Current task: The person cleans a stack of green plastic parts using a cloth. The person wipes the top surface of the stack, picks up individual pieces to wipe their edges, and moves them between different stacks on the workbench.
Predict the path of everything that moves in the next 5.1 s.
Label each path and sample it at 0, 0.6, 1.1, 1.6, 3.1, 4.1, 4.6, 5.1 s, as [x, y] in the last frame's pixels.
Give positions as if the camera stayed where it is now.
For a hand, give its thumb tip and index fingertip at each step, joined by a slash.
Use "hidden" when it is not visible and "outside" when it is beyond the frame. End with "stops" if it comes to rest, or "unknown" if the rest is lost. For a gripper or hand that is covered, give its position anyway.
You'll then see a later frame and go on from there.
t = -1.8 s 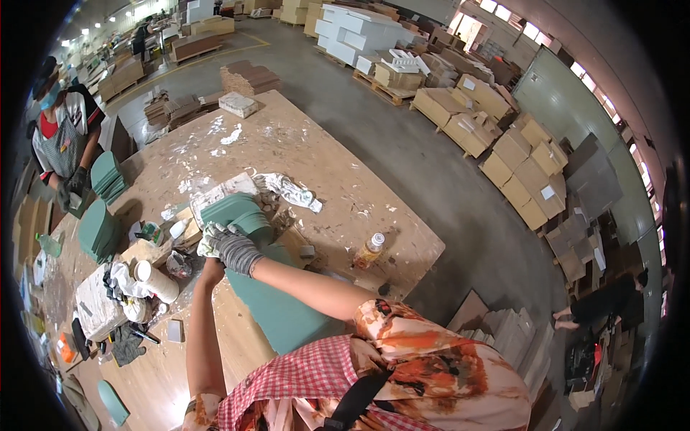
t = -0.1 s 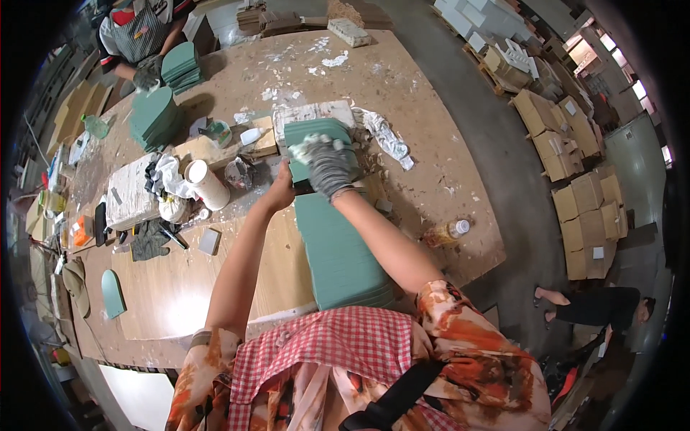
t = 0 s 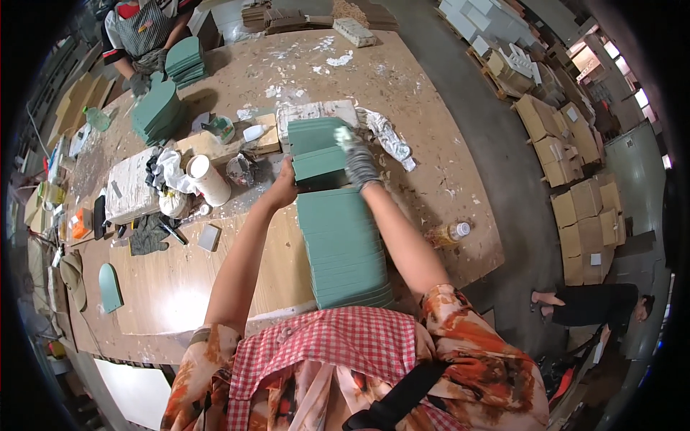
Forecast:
crumpled white-green wiping cloth: [345, 138] [366, 154] [448, 218] [457, 216] [285, 139] [361, 131] [349, 122] [312, 133]
small bunch of green arched panels: [319, 163] [314, 179] stops
short stack of green arched panels: [315, 134] [315, 134] [319, 143] [318, 146] [326, 144] [320, 146] [317, 146] [299, 153]
left hand: [308, 188]/[298, 153] [273, 161]/[283, 147] [301, 147]/[294, 129] [299, 152]/[293, 136] [295, 158]/[292, 150] [305, 157]/[302, 141] stops
right hand: [341, 141]/[336, 137] [362, 156]/[366, 156] [454, 226]/[456, 210] [456, 222]/[463, 213] [288, 152]/[290, 132] [342, 126]/[354, 119] [342, 130]/[346, 121] [315, 145]/[316, 126]

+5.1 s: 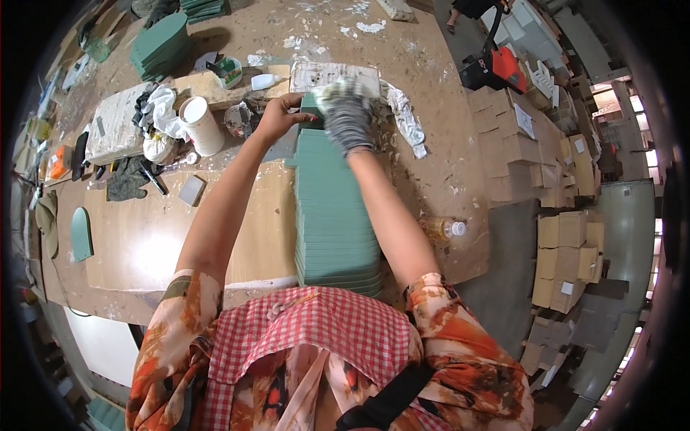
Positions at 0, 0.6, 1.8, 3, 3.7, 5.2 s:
crumpled white-green wiping cloth: [340, 93] [320, 86] [372, 97] [376, 98] [343, 92] [357, 96]
short stack of green arched panels: [321, 110] [357, 110] [351, 110] [351, 111] [340, 111] [344, 114]
right hand: [339, 106]/[346, 86] [308, 98]/[313, 79] [371, 101]/[375, 91] [377, 109]/[383, 105] [346, 98]/[351, 88] [364, 99]/[365, 97]

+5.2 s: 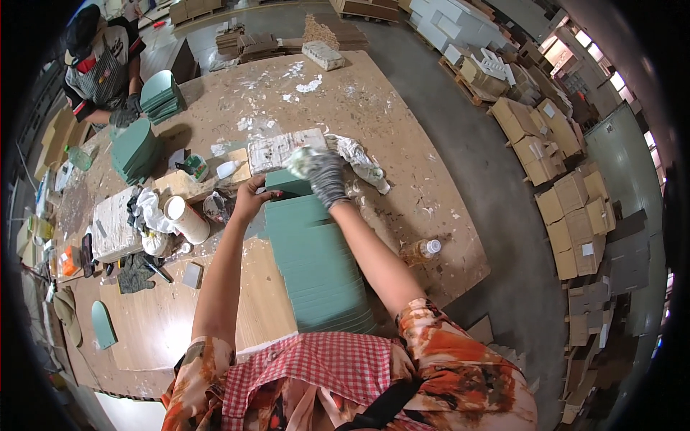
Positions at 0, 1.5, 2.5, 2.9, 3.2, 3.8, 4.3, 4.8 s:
crumpled white-green wiping cloth: [301, 162] [303, 155] [352, 194] [331, 186] [333, 180] [335, 210] [337, 242] [346, 239]
short stack of green arched panels: [291, 183] [294, 178] [297, 170] stops
left hand: [278, 193]/[277, 181] [278, 187]/[277, 173] [252, 204]/[257, 193] [267, 209]/[265, 195] [267, 208]/[269, 195] [274, 205]/[277, 192] [301, 206]/[296, 192] [299, 207]/[293, 191]
right hand: [308, 163]/[308, 161] [312, 167]/[311, 159] [355, 198]/[356, 194] [335, 195]/[337, 191] [335, 193]/[338, 186] [343, 225]/[342, 217] [351, 258]/[352, 247] [355, 252]/[356, 248]

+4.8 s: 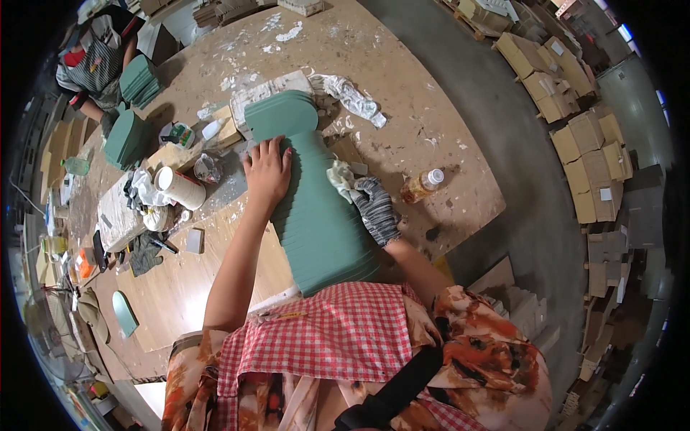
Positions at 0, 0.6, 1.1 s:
crumpled white-green wiping cloth: [342, 178] [345, 182] [336, 150]
left hand: [287, 151]/[279, 136] [272, 156]/[269, 139] [254, 192]/[255, 175]
right hand: [353, 191]/[354, 186] [349, 193]/[351, 185] [341, 166]/[343, 159]

